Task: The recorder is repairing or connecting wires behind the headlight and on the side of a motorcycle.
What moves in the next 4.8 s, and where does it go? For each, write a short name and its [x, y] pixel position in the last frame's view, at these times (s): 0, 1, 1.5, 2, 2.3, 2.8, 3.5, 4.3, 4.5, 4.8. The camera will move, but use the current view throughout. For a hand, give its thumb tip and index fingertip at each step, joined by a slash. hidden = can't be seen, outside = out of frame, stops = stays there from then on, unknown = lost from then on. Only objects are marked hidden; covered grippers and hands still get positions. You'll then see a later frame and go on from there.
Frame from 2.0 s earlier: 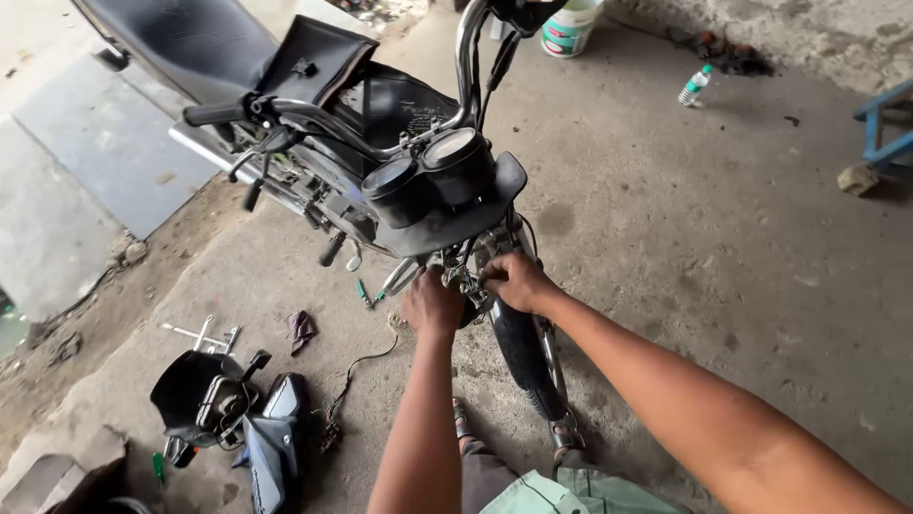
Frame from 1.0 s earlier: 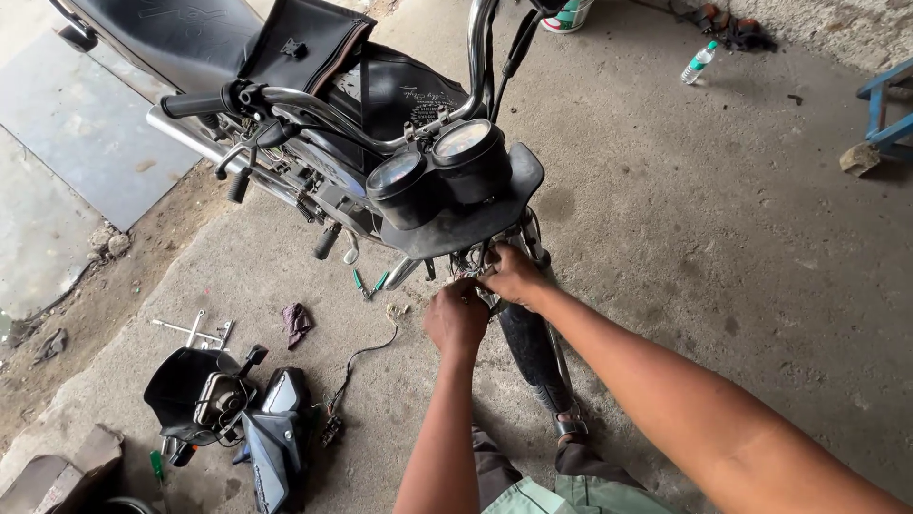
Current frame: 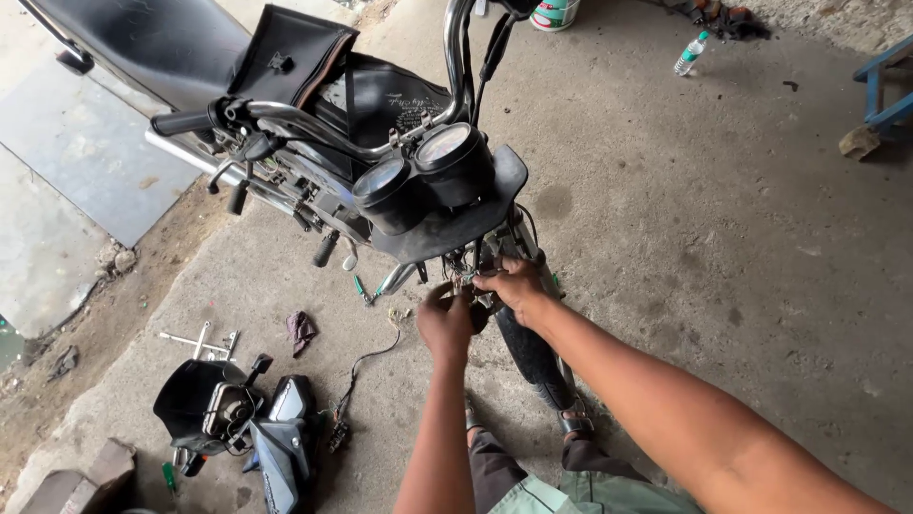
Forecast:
left hand: [461, 291]/[452, 283] [466, 307]/[464, 293] [466, 302]/[460, 280] [465, 302]/[467, 281] [463, 296]/[465, 279] [481, 287]/[471, 274] [476, 286]/[472, 281] [469, 297]/[465, 285] [471, 299]/[470, 283] [476, 292]/[474, 289]
right hand: [475, 280]/[481, 268] [478, 278]/[481, 271] [469, 288]/[492, 292] [476, 293]/[487, 291] [477, 289]/[487, 296] [490, 283]/[488, 293] [484, 282]/[491, 285] [478, 286]/[479, 289] stops

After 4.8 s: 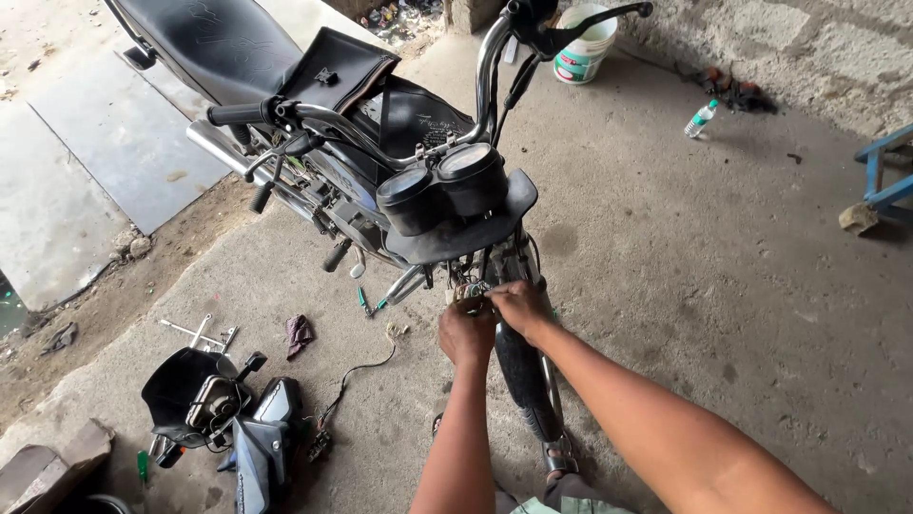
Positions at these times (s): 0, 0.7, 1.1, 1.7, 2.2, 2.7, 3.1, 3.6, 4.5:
wire bundle with connectors and black rubber boot: [478, 294] [472, 288] [465, 294] [461, 295] [456, 301] [477, 309] [498, 306] stops
roll of black electrical tape: hidden hidden hidden hidden [427, 352] [446, 352] [461, 352] [463, 341] hidden
left hand: [482, 301]/[480, 299] [465, 300]/[472, 302] [471, 293]/[472, 293] [457, 288]/[436, 295] [410, 325]/[406, 320] [475, 352]/[481, 322] [455, 324]/[458, 294] [461, 303]/[473, 299] [473, 283]/[470, 289]
right hand: [494, 299]/[486, 301] [540, 310]/[536, 307] [544, 314]/[538, 306] [549, 319]/[542, 311] [512, 308]/[510, 309] [482, 299]/[493, 299] [522, 290]/[521, 293] [522, 290]/[515, 294] [513, 288]/[508, 301]

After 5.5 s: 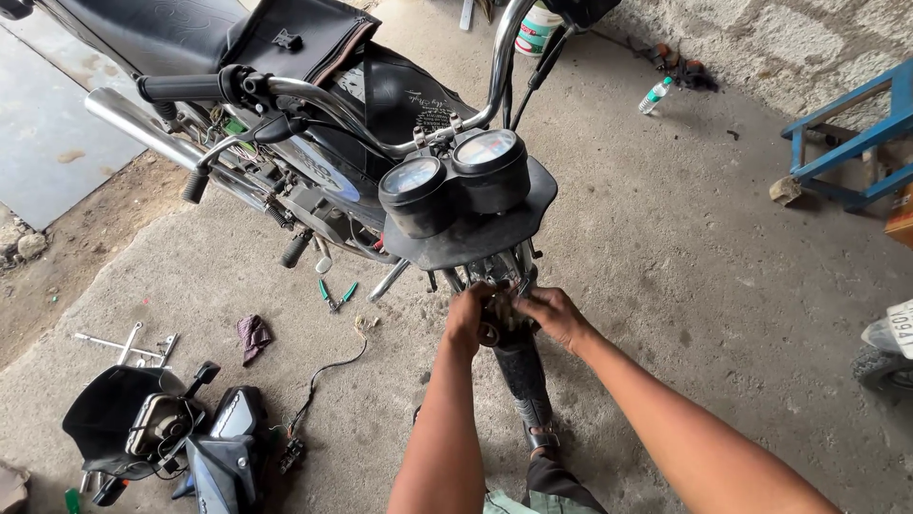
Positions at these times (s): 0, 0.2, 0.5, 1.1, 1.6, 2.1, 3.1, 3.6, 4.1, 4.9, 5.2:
wire bundle with connectors and black rubber boot: [505, 307] [501, 306] [504, 304] [499, 305] [505, 304] [502, 312] [491, 303] [488, 286] [490, 300] [503, 288] [502, 289]
roll of black electrical tape: [488, 334] [486, 335] [487, 338] [488, 332] [481, 342] [474, 352] hidden hidden hidden [493, 355] [495, 352]
left hand: [488, 288]/[495, 297] [482, 288]/[490, 293] [485, 294]/[493, 286] [486, 288]/[496, 295] [492, 292]/[496, 291] [475, 305]/[479, 297] [475, 315]/[471, 302] [488, 316]/[476, 301] [497, 326]/[486, 310] [494, 306]/[489, 297] [505, 307]/[485, 299]
right hand: [515, 304]/[516, 313] [511, 309]/[507, 312] [516, 304]/[511, 314] [502, 283]/[506, 281] [493, 262]/[496, 269] [509, 267]/[499, 265] [498, 276]/[489, 276] [489, 247]/[495, 251] [499, 273]/[502, 285] [489, 252]/[497, 255] [487, 254]/[496, 258]

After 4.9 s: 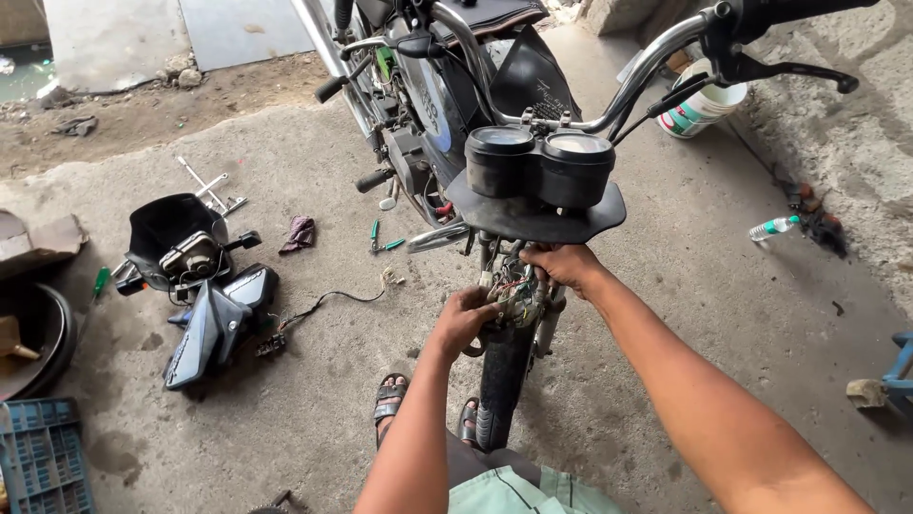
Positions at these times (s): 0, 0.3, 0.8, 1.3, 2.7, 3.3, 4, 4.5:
left hand: [499, 306]/[499, 297] [507, 311]/[494, 296] [500, 302]/[491, 303] [497, 301]/[490, 300] [508, 283]/[511, 281] [506, 276]/[513, 277] [511, 272]/[511, 267] [515, 265]/[512, 250]
right hand: [520, 256]/[526, 264] [518, 256]/[523, 264] [530, 295]/[531, 306] [543, 281]/[538, 291] [541, 277]/[538, 278] [529, 283]/[529, 280] [526, 292]/[525, 284] [520, 289]/[517, 295]

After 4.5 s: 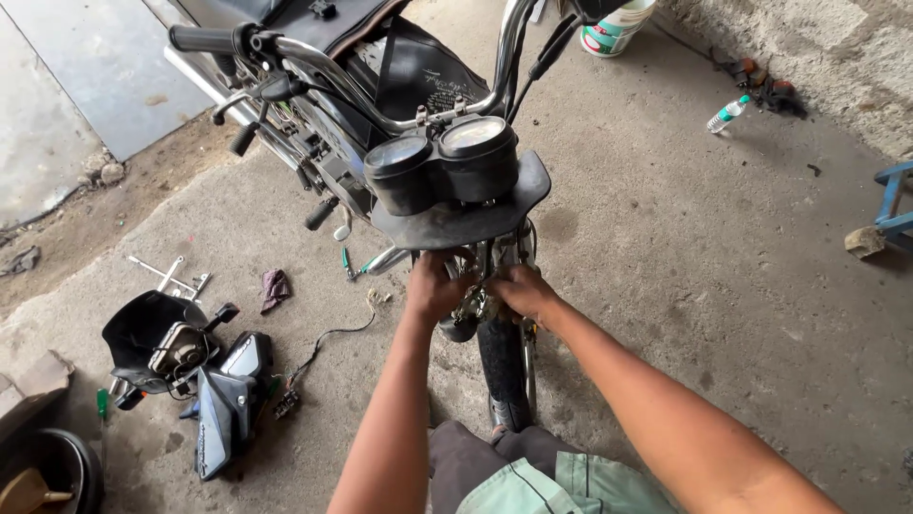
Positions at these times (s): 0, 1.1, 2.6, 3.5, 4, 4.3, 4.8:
left hand: [471, 265]/[464, 251] [477, 291]/[489, 280] [472, 282]/[472, 283] [461, 289]/[462, 283] [460, 289]/[464, 282] stops

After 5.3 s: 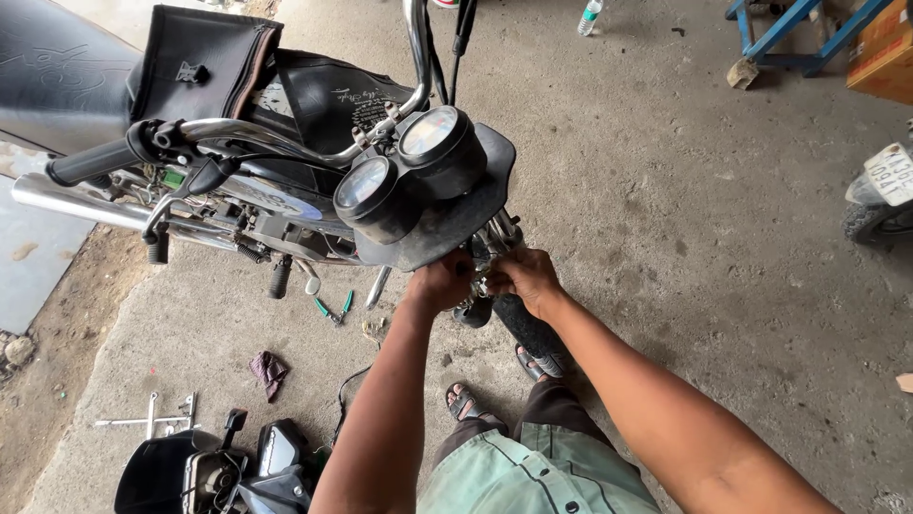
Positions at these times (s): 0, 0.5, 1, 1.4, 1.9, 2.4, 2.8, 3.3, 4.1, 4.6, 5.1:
wire bundle with connectors and black rubber boot: [478, 286] [483, 287] [480, 291] [474, 283] [461, 284] [458, 291] [463, 293] [474, 292] stops
roll of black electrical tape: hidden hidden hidden hidden [458, 348] [463, 357] [461, 354] [464, 324] [466, 354] stops
left hand: [469, 271]/[471, 267] [470, 270]/[475, 265] [472, 259]/[469, 256] [461, 281]/[465, 261] [455, 296]/[455, 315] [480, 314]/[467, 321] [472, 319]/[462, 333] [463, 286]/[463, 278] [480, 312]/[470, 325] [485, 313]/[475, 318] [474, 323]/[468, 312]
right hand: [494, 260]/[492, 260] [495, 261]/[490, 266] [494, 266]/[494, 277] [498, 259]/[495, 279] [472, 284]/[484, 285] [464, 266]/[493, 253] [471, 284]/[480, 278] [487, 291]/[485, 286] [494, 295]/[483, 289] [479, 272]/[480, 274] [485, 280]/[505, 289]

